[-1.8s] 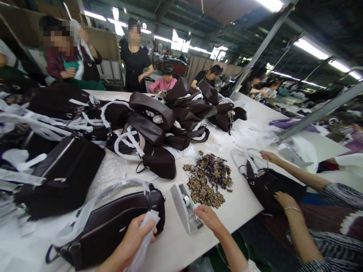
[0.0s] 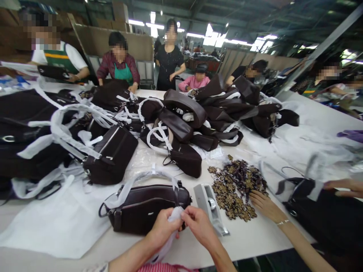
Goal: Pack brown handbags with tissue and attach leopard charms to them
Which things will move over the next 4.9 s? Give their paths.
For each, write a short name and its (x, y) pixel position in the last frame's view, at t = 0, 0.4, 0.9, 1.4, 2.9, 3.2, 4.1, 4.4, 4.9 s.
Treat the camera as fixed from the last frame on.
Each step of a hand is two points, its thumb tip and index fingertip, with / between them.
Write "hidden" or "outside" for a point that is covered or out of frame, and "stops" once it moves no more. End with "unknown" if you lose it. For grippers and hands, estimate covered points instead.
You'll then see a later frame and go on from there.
left hand: (185, 220)/(183, 224) (182, 209)/(185, 223) (183, 212)/(185, 227) (181, 208)/(181, 221) (179, 214)/(174, 222) (181, 214)/(174, 222) (179, 213)/(173, 221) (179, 217)/(175, 223) (177, 212)/(173, 223)
right hand: (183, 214)/(185, 223) (182, 215)/(188, 223) (180, 219)/(187, 222) (198, 218)/(198, 219) (227, 219)/(226, 230) (219, 213)/(221, 224) (208, 247)/(215, 264) (181, 217)/(186, 230) (180, 215)/(185, 226)

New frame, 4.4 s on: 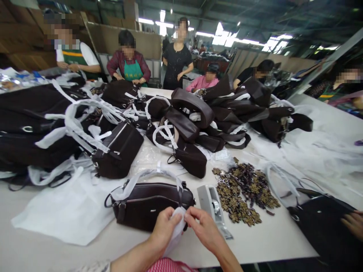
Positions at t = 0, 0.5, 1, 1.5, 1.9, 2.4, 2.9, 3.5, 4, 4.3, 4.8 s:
white tissue sleeve around charm: (177, 227) (176, 226) (177, 229) (177, 230) (174, 236) (173, 227) (169, 229) (168, 229) (168, 229) (169, 225) (170, 225)
left hand: (184, 213)/(178, 219) (182, 208)/(177, 219) (184, 211)/(180, 222) (182, 213)/(177, 222) (181, 216)/(174, 219) (179, 205)/(178, 212) (172, 226)/(176, 223) (168, 225)/(175, 226) (168, 241)/(171, 234) (173, 242)/(172, 236) (165, 258)/(169, 241)
right hand: (185, 213)/(190, 226) (183, 212)/(189, 223) (187, 224)/(191, 221) (185, 224)/(182, 222) (180, 219)/(178, 222) (182, 206)/(179, 206) (184, 210)/(178, 207) (167, 222)/(172, 221) (168, 224)/(169, 215) (170, 219)/(170, 213) (171, 218)/(171, 212)

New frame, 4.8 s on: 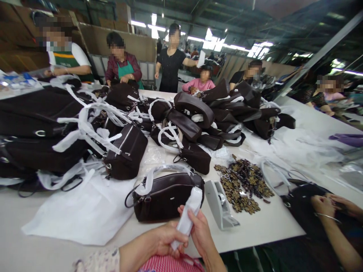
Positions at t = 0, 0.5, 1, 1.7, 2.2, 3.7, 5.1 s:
white tissue sleeve around charm: (188, 217) (188, 216) (189, 210) (192, 215) (191, 217) (193, 226) (189, 226)
left hand: (190, 245)/(188, 232) (189, 218)/(189, 236) (190, 225)/(187, 227) (192, 235)/(187, 231) (194, 235)/(189, 227) (194, 232)/(191, 233) (189, 230)/(181, 216)
right hand: (190, 210)/(187, 205) (185, 218)/(184, 215) (192, 210)/(184, 210) (233, 206)/(229, 210) unknown

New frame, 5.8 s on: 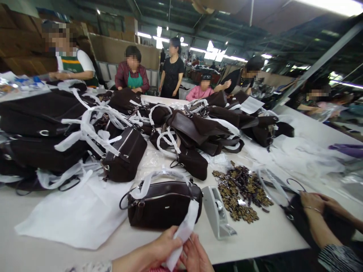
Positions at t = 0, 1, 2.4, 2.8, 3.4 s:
dark brown handbag with wrapped handles: (164, 204) (164, 204) (148, 188) (146, 192) (143, 199)
white tissue sleeve around charm: (183, 233) (188, 219) (177, 177) (173, 175) (168, 173)
left hand: (189, 242)/(185, 234) (121, 215)/(121, 209) unknown

